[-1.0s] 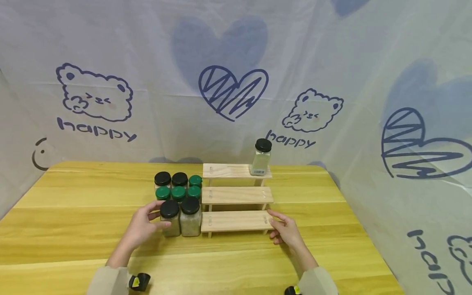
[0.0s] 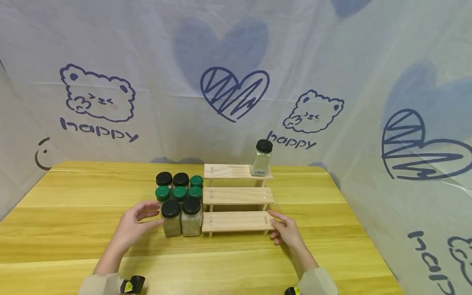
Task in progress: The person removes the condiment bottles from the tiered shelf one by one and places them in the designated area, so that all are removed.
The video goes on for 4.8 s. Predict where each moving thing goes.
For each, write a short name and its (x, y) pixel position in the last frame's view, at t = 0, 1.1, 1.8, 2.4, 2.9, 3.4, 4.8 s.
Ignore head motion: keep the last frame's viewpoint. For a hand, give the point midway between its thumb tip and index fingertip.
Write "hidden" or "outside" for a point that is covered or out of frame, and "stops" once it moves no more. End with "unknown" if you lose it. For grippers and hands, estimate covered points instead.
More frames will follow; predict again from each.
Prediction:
left hand: (165, 206) (176, 205) (201, 200) (220, 192) (232, 182) (242, 170) (259, 150)

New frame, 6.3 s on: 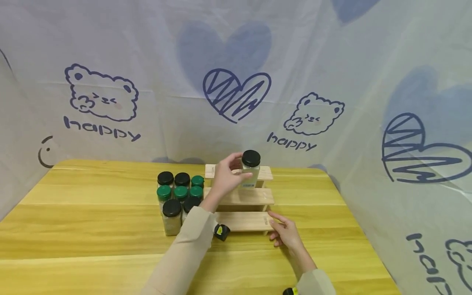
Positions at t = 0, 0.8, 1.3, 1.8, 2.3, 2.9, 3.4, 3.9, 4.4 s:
black-lidded glass jar of pale seasoning: (250, 169) (235, 187) (225, 201) (216, 220) (194, 231) (164, 233) (149, 224) (150, 218) (154, 216)
left hand: (247, 163) (233, 181) (223, 195) (215, 213) (196, 223) (165, 226) (151, 219) (152, 211) (156, 208)

